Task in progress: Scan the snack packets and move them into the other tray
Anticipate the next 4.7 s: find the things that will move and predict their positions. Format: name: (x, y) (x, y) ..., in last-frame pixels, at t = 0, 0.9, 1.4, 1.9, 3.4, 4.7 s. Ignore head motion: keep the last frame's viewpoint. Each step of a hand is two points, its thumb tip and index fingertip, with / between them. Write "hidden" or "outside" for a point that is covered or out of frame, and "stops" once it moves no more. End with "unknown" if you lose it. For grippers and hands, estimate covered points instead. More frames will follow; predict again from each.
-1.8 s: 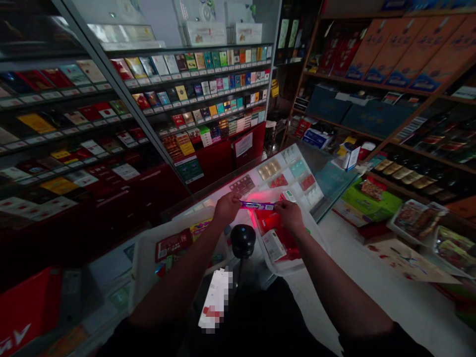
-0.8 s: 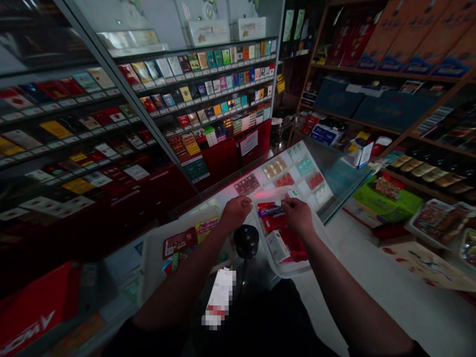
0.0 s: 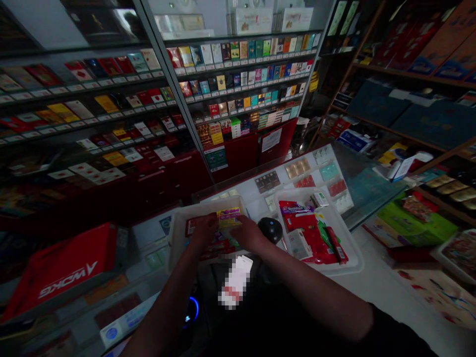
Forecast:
yellow snack packet: (229, 216) (226, 219) (226, 214) (245, 204) (278, 202) (317, 233)
left hand: (218, 225)/(219, 222) (220, 226)/(219, 227) (220, 219)/(219, 215) (240, 208)/(237, 200) (273, 202)/(275, 200) (326, 248)/(321, 239)
right hand: (234, 231)/(233, 220) (225, 235)/(226, 230) (232, 227)/(231, 219) (256, 212)/(252, 208) (289, 204)/(282, 203) (327, 223)/(322, 221)

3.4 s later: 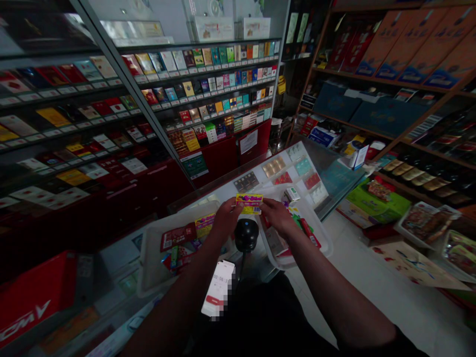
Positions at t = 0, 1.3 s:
yellow snack packet: (249, 203) (289, 228)
left hand: (243, 203)/(246, 201) (294, 240)/(291, 232)
right hand: (259, 204)/(254, 203) (296, 217)/(293, 215)

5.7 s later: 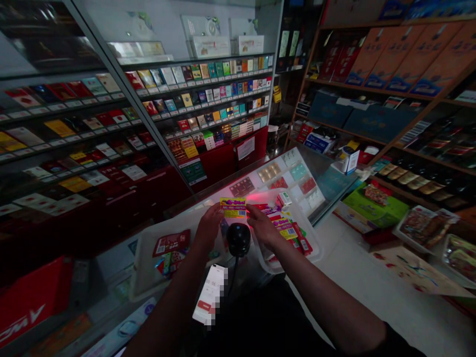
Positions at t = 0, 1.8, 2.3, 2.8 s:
yellow snack packet: (233, 207) (247, 205) (277, 213) (279, 216)
right hand: (248, 221)/(243, 204) (260, 219)/(256, 202) (289, 220)/(284, 211) (296, 222)/(294, 220)

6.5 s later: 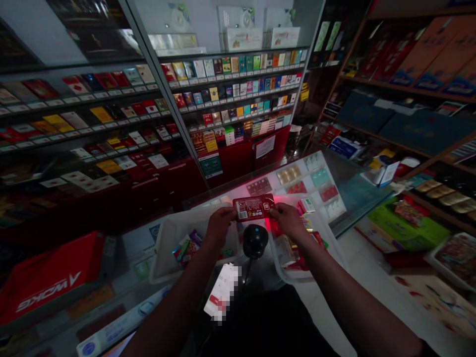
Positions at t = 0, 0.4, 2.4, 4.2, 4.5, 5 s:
dark red snack packet: (254, 207) (264, 210) (308, 228) (301, 223) stops
left hand: (236, 212)/(235, 211) (247, 213)/(247, 212) (298, 236)/(300, 237) (199, 241)/(192, 234) (201, 244)/(193, 235) (202, 235)/(198, 233)
right hand: (271, 210)/(271, 215) (280, 216)/(278, 219) (325, 231)/(323, 227) (211, 244)/(212, 244) (206, 250)/(210, 247) (200, 251)/(204, 246)

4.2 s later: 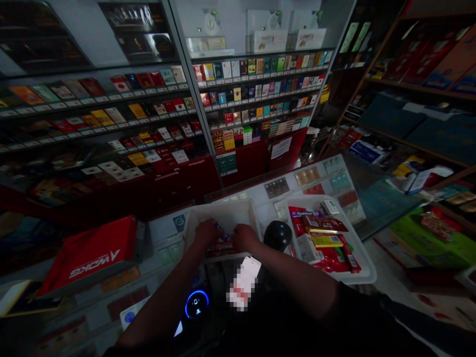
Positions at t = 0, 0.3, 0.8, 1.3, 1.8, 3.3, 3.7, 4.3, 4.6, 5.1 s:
purple candy stick: (222, 233) (221, 231) (225, 227) (222, 222) (233, 210) (274, 213) (276, 212) (304, 209) (318, 212) (312, 210)
left hand: (222, 232)/(215, 225) (223, 235)/(216, 226) (225, 226)/(221, 225) (215, 212)/(215, 212) (219, 207)/(214, 206) (257, 208)/(257, 207) (258, 205)/(259, 205) (286, 204)/(283, 204) (297, 206)/(297, 207) (281, 204)/(281, 205)
right hand: (234, 235)/(235, 236) (229, 241)/(232, 239) (224, 241)/(227, 238) (232, 233)/(232, 233) (250, 212)/(248, 214) (289, 218)/(287, 219) (292, 216)/(289, 217) (322, 211)/(319, 212) (335, 214)/(331, 216) (335, 210)/(332, 211)

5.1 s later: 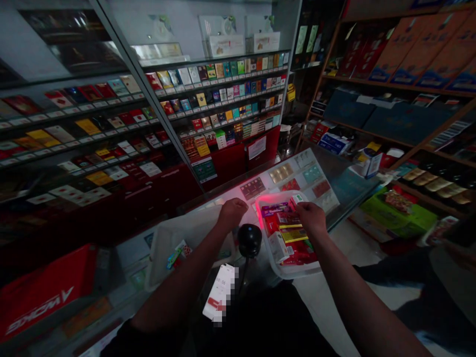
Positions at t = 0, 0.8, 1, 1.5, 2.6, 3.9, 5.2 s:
red candy stick: hidden (199, 263) (199, 262) (195, 258) (236, 212) (253, 217) (298, 227)
left hand: (247, 208)/(247, 209) (187, 265)/(185, 266) (184, 270)/(184, 271) (177, 262)/(178, 264) (218, 216)/(217, 216) (243, 218)/(244, 216) (284, 231)/(284, 229)
right hand: (297, 206)/(296, 208) (206, 256)/(209, 258) (208, 258)/(211, 256) (207, 254)/(210, 252) (254, 207)/(253, 209) (278, 216)/(277, 218) (314, 218)/(312, 220)

